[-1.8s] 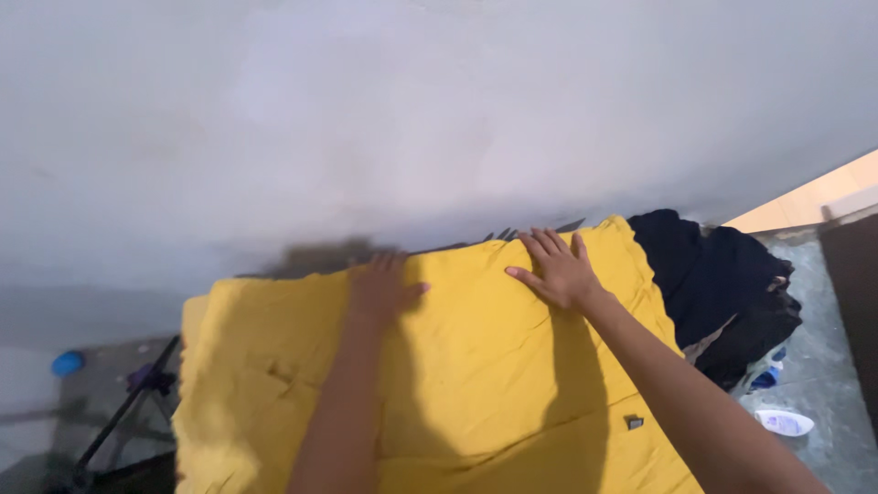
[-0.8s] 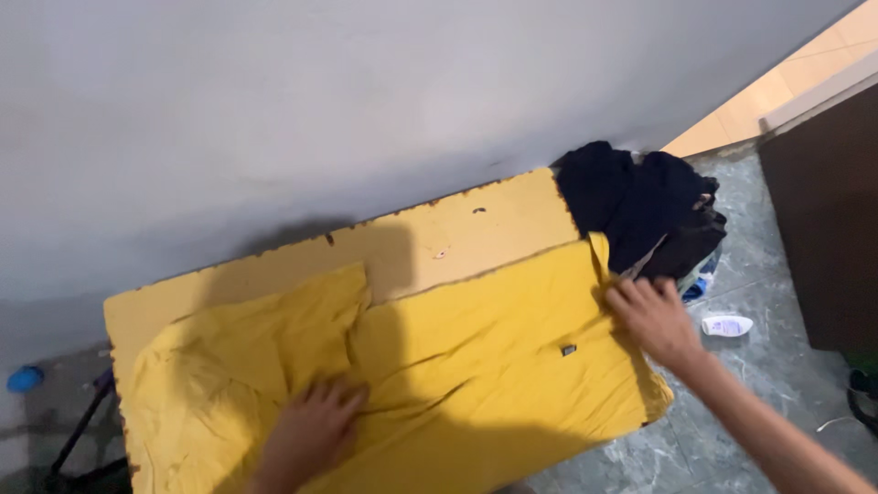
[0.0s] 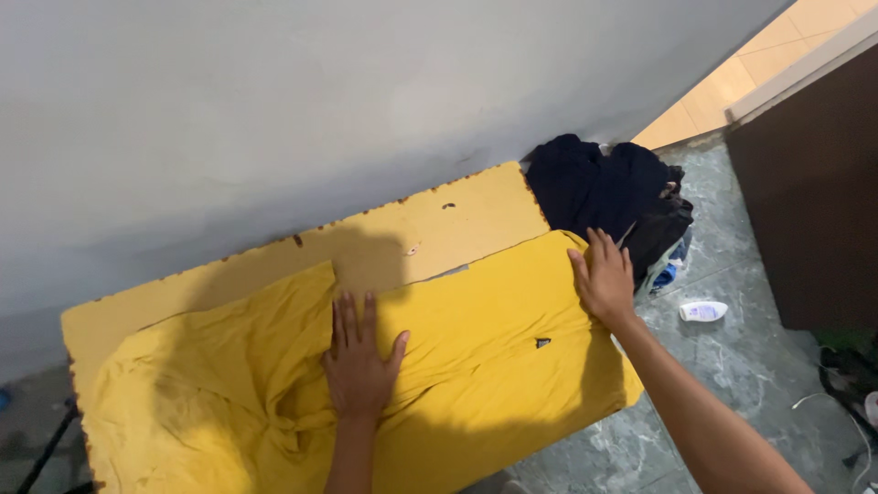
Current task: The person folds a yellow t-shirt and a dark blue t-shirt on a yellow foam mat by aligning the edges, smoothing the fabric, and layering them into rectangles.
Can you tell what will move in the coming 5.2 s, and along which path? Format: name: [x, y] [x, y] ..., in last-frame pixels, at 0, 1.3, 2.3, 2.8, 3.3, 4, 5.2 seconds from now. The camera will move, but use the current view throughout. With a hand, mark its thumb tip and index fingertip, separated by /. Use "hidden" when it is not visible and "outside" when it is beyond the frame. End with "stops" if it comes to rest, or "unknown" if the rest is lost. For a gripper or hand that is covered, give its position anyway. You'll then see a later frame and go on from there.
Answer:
yellow t-shirt with grey printed panel: [377, 384] [377, 389] [379, 396] [381, 385] [390, 399] stops
left hand: [402, 333]/[364, 294] [403, 331]/[360, 292] [156, 366]/[145, 359] [82, 386]/[80, 376] [169, 377]/[117, 357] outside [192, 414]/[158, 422]
right hand: [569, 250]/[588, 231] [521, 277]/[539, 234] [309, 258]/[330, 248] outside/[204, 479] [336, 347]/[339, 294] outside [290, 403]/[325, 343]

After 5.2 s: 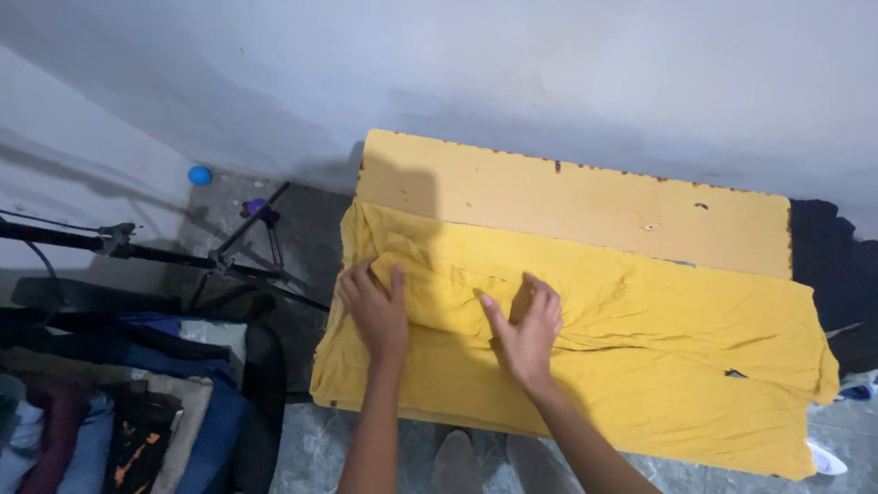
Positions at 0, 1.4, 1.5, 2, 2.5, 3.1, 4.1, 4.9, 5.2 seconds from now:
yellow t-shirt with grey printed panel: [569, 343] [553, 318] [559, 313] [537, 302] [578, 307] [492, 316] [481, 287] hidden hidden
left hand: [401, 268]/[370, 261] [484, 285]/[445, 240] [489, 278]/[448, 235] [638, 302]/[617, 244] [634, 290]/[616, 247] [350, 272]/[382, 267] [458, 289]/[427, 257] [263, 451]/[374, 363] outside/[186, 418]
right hand: [481, 302]/[527, 269] [593, 280]/[642, 254] [598, 269]/[647, 241] [775, 323]/[738, 328] [776, 298]/[787, 299] [390, 318]/[418, 256] [583, 287]/[613, 292] outside outside

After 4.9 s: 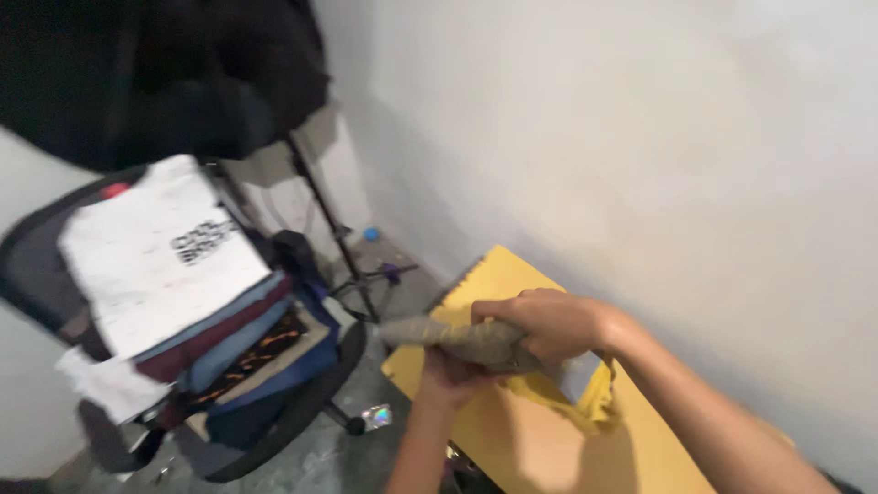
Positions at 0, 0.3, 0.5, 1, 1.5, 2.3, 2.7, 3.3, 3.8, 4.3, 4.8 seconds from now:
yellow t-shirt with grey printed panel: [508, 354] [357, 338] [198, 220] [200, 257] [163, 227] [71, 149] [193, 260] [201, 258] [221, 247] hidden hidden
left hand: [428, 314]/[488, 309] [339, 327]/[381, 299] [207, 292]/[266, 263] [206, 314]/[203, 308] [146, 255]/[167, 250] [55, 211]/[86, 200] [188, 311]/[132, 302] [261, 283]/[215, 260] [488, 281]/[476, 250] [698, 472]/[702, 437] outside
right hand: [531, 346]/[481, 327] [399, 328]/[341, 327] [274, 202]/[203, 194] [293, 310]/[258, 312] [303, 202]/[298, 184] [236, 119]/[230, 101] [301, 284]/[297, 248] [286, 291]/[283, 251] [486, 288]/[498, 259] [699, 479]/[724, 458] outside

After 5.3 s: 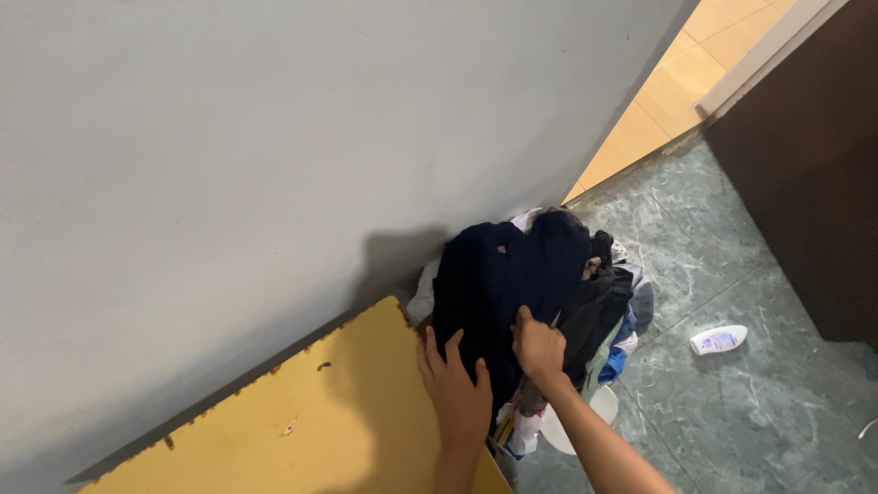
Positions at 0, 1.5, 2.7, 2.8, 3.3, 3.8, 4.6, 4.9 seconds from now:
dark blue t-shirt: [505, 285] outside outside outside outside outside outside outside
left hand: [480, 362]/[458, 336] outside outside outside outside outside outside outside
right hand: [514, 323]/[522, 320] outside unknown

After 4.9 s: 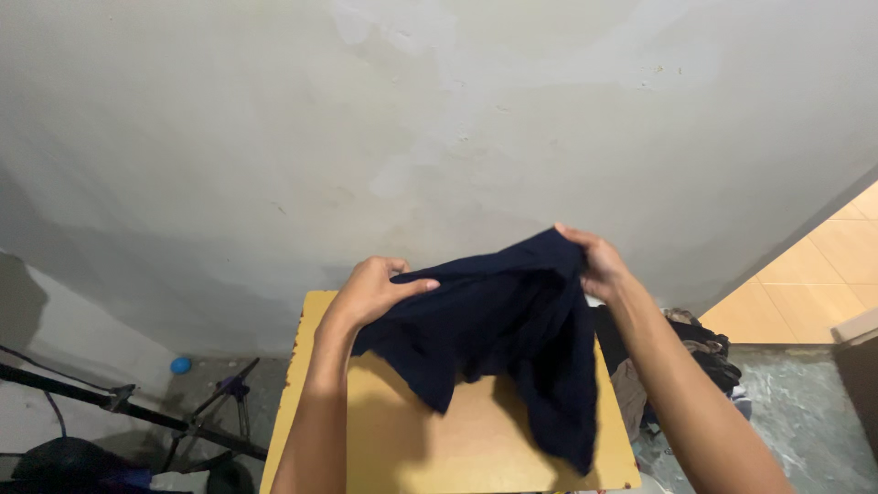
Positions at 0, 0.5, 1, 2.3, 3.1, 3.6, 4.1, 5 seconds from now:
dark blue t-shirt: [494, 316] [489, 311] [501, 336] [559, 276] [543, 324] [536, 336] [544, 365] [454, 332]
left hand: [429, 286]/[400, 285] [397, 286]/[412, 266] [482, 289]/[475, 280] [496, 300]/[503, 252] [517, 310]/[521, 305] [491, 310]/[498, 291] [465, 356]/[487, 335] [406, 294]/[396, 305]
right hand: [559, 228]/[548, 238] [532, 235]/[543, 235] [477, 329]/[491, 338] [528, 271]/[547, 223] [520, 280]/[526, 257] [521, 291]/[516, 267] [568, 285]/[559, 259] [649, 205]/[681, 209]

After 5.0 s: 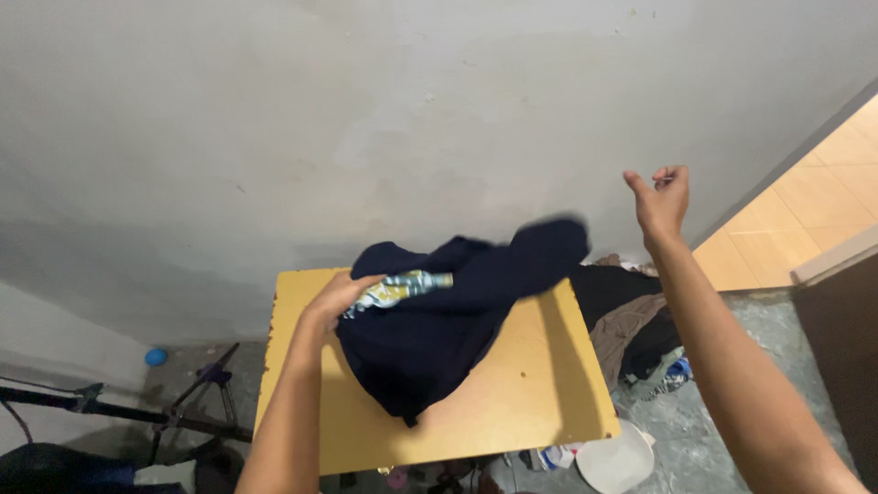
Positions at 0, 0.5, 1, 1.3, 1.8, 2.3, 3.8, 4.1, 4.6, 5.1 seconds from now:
dark blue t-shirt: [436, 313] [432, 335] [476, 338] [464, 335] [472, 342] [508, 313] [416, 334] [429, 334] [473, 331] [442, 325]
left hand: [383, 278]/[375, 290] [402, 311]/[391, 274] [431, 288]/[436, 283] [403, 298]/[404, 269] [478, 281]/[476, 287] [516, 341]/[516, 315] [308, 289]/[275, 294] [421, 331]/[416, 321] [401, 283]/[401, 285] [408, 265]/[378, 240]
right hand: [626, 169]/[658, 171] [475, 275]/[461, 275] [480, 315]/[490, 246] [516, 269]/[507, 269] [469, 313]/[462, 319] [469, 250]/[458, 249] [482, 330]/[494, 308] [487, 318]/[495, 314] [533, 246]/[525, 243] [529, 265]/[526, 252]

